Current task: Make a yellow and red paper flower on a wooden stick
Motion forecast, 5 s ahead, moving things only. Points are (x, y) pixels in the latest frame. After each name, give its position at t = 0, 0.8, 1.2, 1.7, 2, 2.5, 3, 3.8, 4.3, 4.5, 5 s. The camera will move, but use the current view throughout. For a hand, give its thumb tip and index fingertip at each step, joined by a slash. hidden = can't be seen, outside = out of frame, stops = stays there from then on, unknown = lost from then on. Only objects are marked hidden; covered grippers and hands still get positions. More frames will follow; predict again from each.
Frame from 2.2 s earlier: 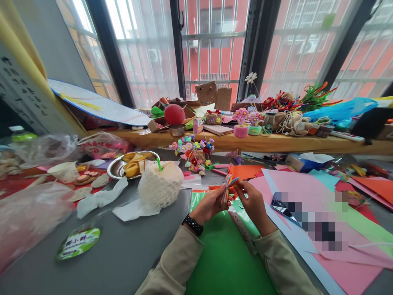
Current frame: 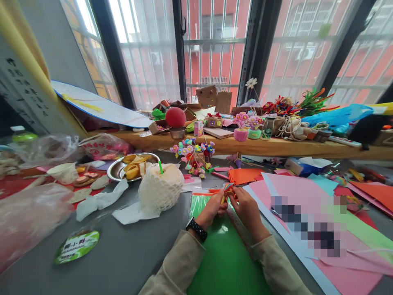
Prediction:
yellow and red paper flower: (225, 195) (225, 193) (226, 191) (228, 192) (231, 191) (226, 188) (224, 189) (226, 195) (228, 185) stops
left hand: (225, 187)/(226, 200) (224, 187)/(227, 198) (224, 186)/(227, 198) (229, 188)/(232, 199) (232, 195)/(235, 189) (221, 184)/(229, 187) (225, 187)/(228, 187) (228, 191)/(232, 195) (232, 196)/(229, 184) (232, 198)/(230, 183) (234, 199)/(233, 185)
right hand: (231, 195)/(229, 190) (231, 193)/(229, 191) (232, 192)/(230, 191) (234, 192)/(233, 190) (240, 187)/(235, 187) (233, 195)/(232, 196) (228, 199)/(227, 195) (228, 200)/(227, 199) (232, 191)/(230, 190) stops

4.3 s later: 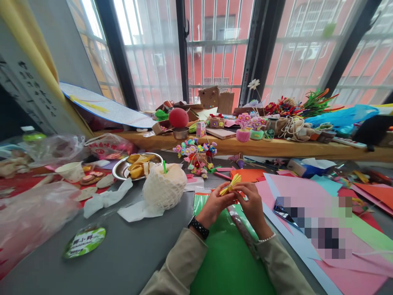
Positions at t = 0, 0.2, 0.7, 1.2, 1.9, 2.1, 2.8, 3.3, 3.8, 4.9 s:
yellow and red paper flower: (231, 185) (231, 186) (232, 187) (234, 189) (235, 190) (235, 192) (233, 189) (227, 184) (217, 179) (208, 173)
left hand: (234, 196)/(232, 184) (235, 198)/(232, 183) (237, 199)/(236, 186) (239, 200)/(239, 187) (240, 201)/(239, 189) (241, 202)/(239, 189) (239, 201)/(235, 185) (231, 191)/(228, 185) (216, 183)/(215, 177) (208, 179)/(207, 178)
right hand: (235, 191)/(233, 190) (235, 192)/(233, 192) (235, 192)/(233, 192) (236, 192)/(236, 193) (236, 192)/(236, 193) (234, 194)/(237, 194) (237, 191)/(236, 192) (251, 184)/(248, 181) (262, 184)/(261, 184) (249, 194)/(246, 190)

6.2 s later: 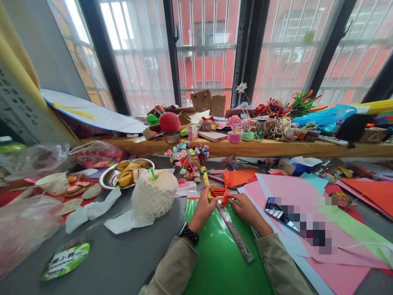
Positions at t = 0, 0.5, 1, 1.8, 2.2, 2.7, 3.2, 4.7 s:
yellow and red paper flower: (206, 183) (195, 183) (202, 186) (214, 191) (213, 185) (208, 181) (216, 189) (199, 190)
small red paper strip: (225, 197) (217, 195) stops
left hand: (216, 197)/(215, 185) (206, 190)/(202, 180) unknown
right hand: (233, 200)/(227, 196) (264, 217)/(261, 209) (267, 204)/(263, 195) (253, 208)/(249, 207) (225, 234)/(227, 213) (221, 228)/(223, 207) (228, 229)/(228, 210) (251, 196)/(249, 193)

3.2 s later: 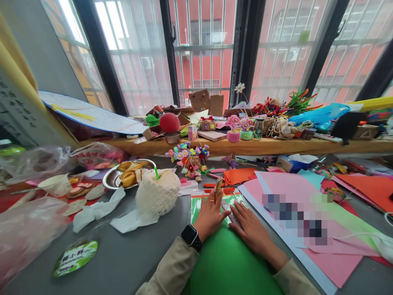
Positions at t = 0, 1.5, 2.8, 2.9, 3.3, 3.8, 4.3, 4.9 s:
yellow and red paper flower: (218, 188) (201, 188) (201, 187) (201, 187) (201, 188) (202, 182) (219, 182) (221, 184)
thin wooden stick: hidden hidden hidden hidden hidden hidden (246, 189) (242, 197)
folded orange-red paper: (239, 176) (239, 176) (239, 176) (239, 176) (238, 172) (231, 171) (238, 172) (238, 172)
left hand: (231, 214)/(224, 193) (215, 213)/(209, 192) (214, 214)/(208, 193) (215, 214)/(208, 193) (214, 214)/(209, 193) (211, 202)/(210, 190) (223, 188)/(224, 187) (225, 193)/(225, 191)
right hand: (230, 226)/(230, 207) (252, 193)/(250, 191) (253, 180)/(249, 181) (251, 179)/(247, 181) (248, 176)/(247, 180) (239, 170)/(237, 170) (252, 174)/(247, 172) (230, 194)/(227, 191)

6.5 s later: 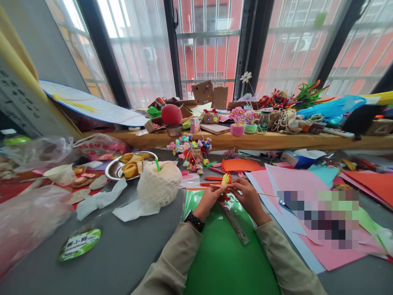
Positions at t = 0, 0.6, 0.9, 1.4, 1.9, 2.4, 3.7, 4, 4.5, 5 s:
left hand: (227, 186)/(230, 191) (229, 189)/(230, 190) (230, 189)/(232, 190) (234, 196)/(236, 193) (233, 193)/(232, 186) (233, 192)/(232, 190) (232, 193)/(227, 176) (231, 193)/(227, 175) (231, 194)/(228, 175) (233, 193)/(229, 180)
right hand: (229, 188)/(226, 188) (228, 191)/(227, 186) (230, 187)/(231, 189) (233, 189)/(236, 200) (232, 186)/(236, 194) (231, 187)/(234, 195) (229, 191)/(235, 194) (228, 191)/(233, 197) (227, 193)/(235, 196) (230, 189)/(234, 193)

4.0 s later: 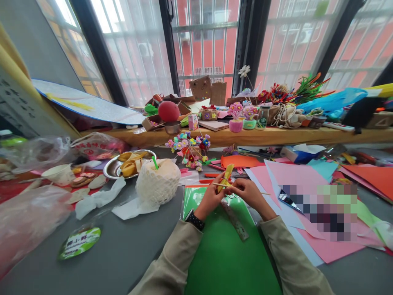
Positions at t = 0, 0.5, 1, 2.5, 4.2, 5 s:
yellow and red paper flower: (226, 178) (226, 178) (226, 181) (226, 183) (225, 190) (224, 191)
left hand: (229, 190)/(225, 172) (229, 191)/(227, 172) (231, 190)/(228, 176) (230, 190)/(228, 183) unknown
right hand: (227, 188)/(232, 193) (226, 190)/(234, 193) (228, 185)/(233, 189) (231, 187)/(230, 187) (230, 183)/(228, 182) (228, 185)/(226, 183)

